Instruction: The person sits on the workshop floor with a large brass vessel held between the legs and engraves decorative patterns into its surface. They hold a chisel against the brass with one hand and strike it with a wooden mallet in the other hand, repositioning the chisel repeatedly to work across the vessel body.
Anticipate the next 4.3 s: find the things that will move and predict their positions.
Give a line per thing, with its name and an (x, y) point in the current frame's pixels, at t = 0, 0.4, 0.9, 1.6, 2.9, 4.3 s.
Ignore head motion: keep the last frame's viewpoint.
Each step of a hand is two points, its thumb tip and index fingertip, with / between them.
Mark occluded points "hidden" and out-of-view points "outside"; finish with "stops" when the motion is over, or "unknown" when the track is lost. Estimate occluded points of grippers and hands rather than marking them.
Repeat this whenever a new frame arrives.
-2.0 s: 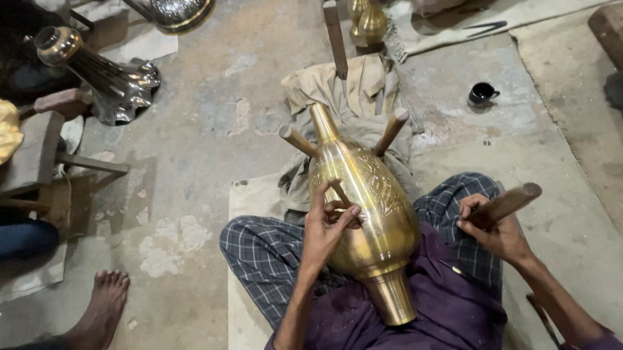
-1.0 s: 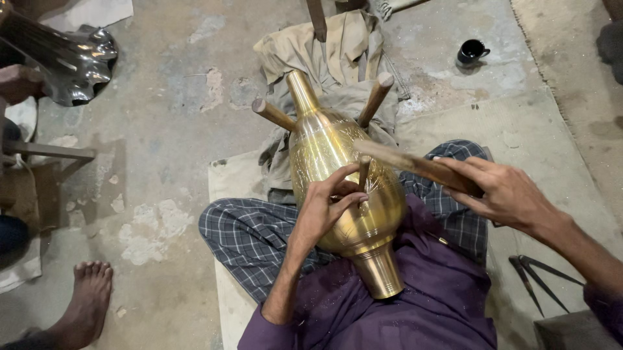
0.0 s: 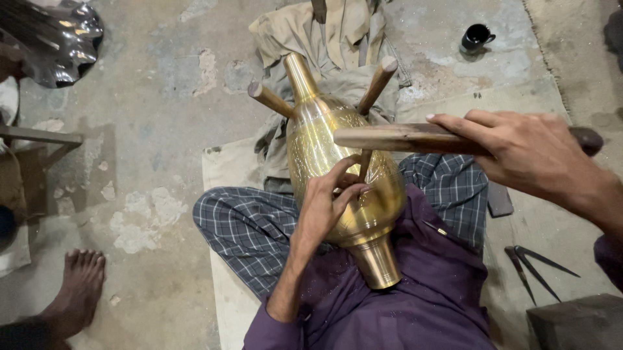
small metal chisel: (363, 173) (357, 175) (348, 183) (344, 188) (377, 175) (382, 179)
wooden stick mallet: (462, 139) (438, 117) (408, 124) (450, 140) (456, 158) (450, 168)
left hand: (364, 186)/(361, 157) (355, 185)/(350, 158) (354, 194)/(336, 167) (347, 188)/(339, 170) (370, 192)/(378, 160) (371, 198)/(384, 166)
right hand: (479, 151)/(440, 119) (461, 145)/(434, 100) (448, 144)/(414, 107) (472, 152)/(436, 123) (474, 183)/(471, 146) (472, 187)/(469, 160)

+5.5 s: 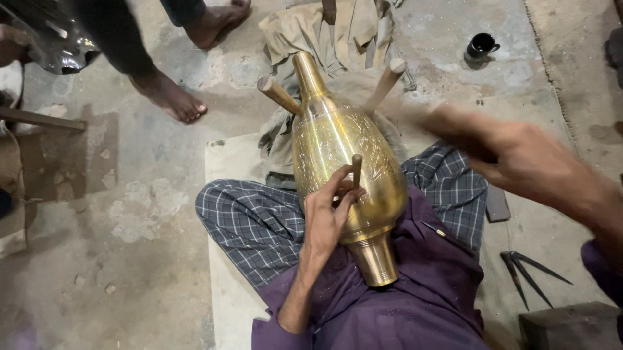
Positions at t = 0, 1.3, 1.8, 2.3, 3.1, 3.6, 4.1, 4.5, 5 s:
small metal chisel: (356, 176) (339, 192) (339, 186) (342, 184) (358, 178) (374, 182) (386, 191) (346, 159) (367, 174)
wooden stick mallet: (458, 129) (422, 149) (418, 138) (424, 137) (422, 132) (468, 151) (450, 189) outside (522, 176)
left hand: (355, 191)/(350, 166) (351, 198)/(329, 178) (352, 194)/(326, 170) (352, 195)/(337, 175) (359, 192)/(355, 165) (363, 196)/(375, 167) (363, 200)/(392, 180) (350, 177)/(347, 145) (364, 190)/(370, 158)
right hand: (460, 159)/(441, 107) (435, 145)/(395, 141) (426, 142)/(387, 122) (429, 138)/(381, 124) (453, 160)/(427, 113) (463, 191)/(471, 143) (457, 200)/(459, 174) (574, 166)/(605, 132) (578, 165)/(620, 124)

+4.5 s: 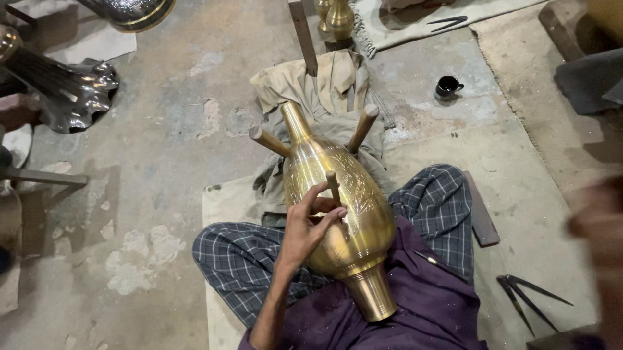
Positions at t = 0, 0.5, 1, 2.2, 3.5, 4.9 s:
small metal chisel: (336, 194) (358, 207) (361, 204) (340, 216) (374, 220) (358, 225)
wooden stick mallet: (602, 209) (503, 199) (437, 192) (440, 208) (452, 195) (437, 195)
left hand: (342, 212)/(336, 182) (356, 223)/(359, 192) (356, 223)/(360, 193) (352, 225)/(338, 198) (364, 236)/(377, 210) (356, 237)/(356, 211)
right hand: (547, 187)/(567, 155) (552, 186)/(579, 147) (464, 213)/(453, 180) (455, 225)/(431, 191) (443, 209)/(442, 184) (454, 217)/(437, 187)

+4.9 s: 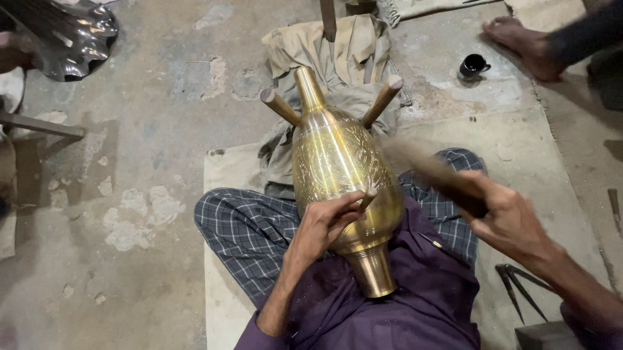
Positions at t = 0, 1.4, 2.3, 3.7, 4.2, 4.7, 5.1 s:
small metal chisel: (364, 203) (364, 192) (348, 196) (375, 194) (379, 199) (374, 197) (373, 200)
wooden stick mallet: (448, 180) (444, 167) (417, 150) (444, 189) (453, 188) (459, 183) (445, 189)
left hand: (361, 215)/(364, 189) (358, 206)/(358, 180) (355, 208)/(342, 181) (364, 213)/(376, 182) (365, 216)/(380, 190) (364, 214)/(374, 184) (362, 216)/(373, 189)
right hand: (462, 203)/(449, 171) (470, 174)/(433, 150) (444, 158)/(414, 127) (456, 203)/(440, 168) (468, 194)/(468, 174) (467, 198)/(472, 174) (465, 198)/(464, 176)

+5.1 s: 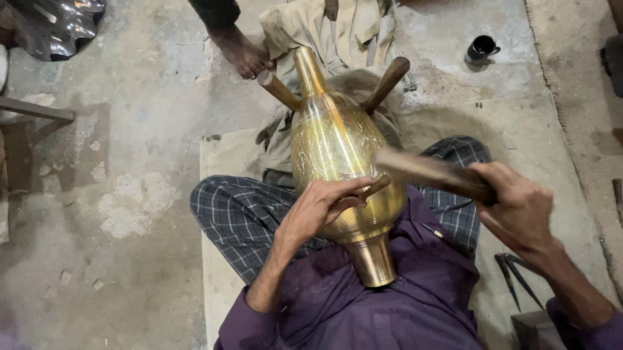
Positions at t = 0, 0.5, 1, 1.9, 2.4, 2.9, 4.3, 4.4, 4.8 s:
small metal chisel: (374, 189) (372, 189) (369, 189) (334, 193) (328, 197) (326, 201) (326, 201) (329, 198) (339, 192)
wooden stick mallet: (448, 178) (445, 172) (452, 166) (398, 130) (370, 147) (375, 148) (380, 151) (422, 146) (396, 143)
left hand: (362, 205)/(375, 177) (362, 204)/(374, 176) (359, 205)/(363, 177) (344, 200)/(330, 180) (340, 203)/(325, 189) (342, 204)/(326, 194) (344, 202)/(317, 184) (345, 200)/(316, 180) (348, 197)/(334, 172)
right hand: (468, 187)/(468, 164) (473, 186)/(466, 156) (478, 178)/(466, 151) (441, 151)/(404, 118) (396, 151)/(366, 120) (398, 151)/(370, 131) (397, 148)/(372, 134) (422, 152)/(393, 137) (432, 145)/(402, 122)

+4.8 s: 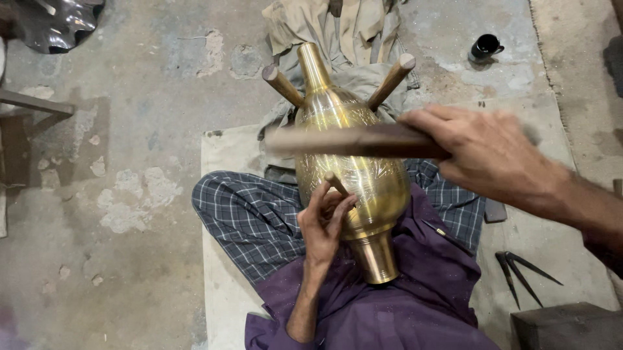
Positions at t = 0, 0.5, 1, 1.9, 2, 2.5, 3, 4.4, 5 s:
small metal chisel: (342, 190) (361, 190) (376, 193) (375, 183) (376, 184) (375, 183) (366, 186) (285, 174) (278, 176)
wooden stick mallet: (399, 141) (441, 149) (454, 175) (450, 190) (452, 185) (455, 173) (453, 179) (428, 182) (425, 189)
left hand: (351, 194)/(336, 169) (356, 203)/(359, 174) (365, 208)/(376, 182) (365, 201)/(377, 173) (364, 202)/(378, 172) (364, 201)/(374, 171) (359, 197)/(369, 169) (280, 155)/(288, 149) (281, 164)/(285, 158)
right hand: (436, 143)/(406, 119) (454, 178)/(448, 142) (452, 194)/(448, 163) (464, 208)/(439, 164) (460, 194)/(443, 161) (464, 177)/(458, 156) (469, 189)/(454, 161) (403, 217)/(394, 163) (403, 222)/(391, 176)

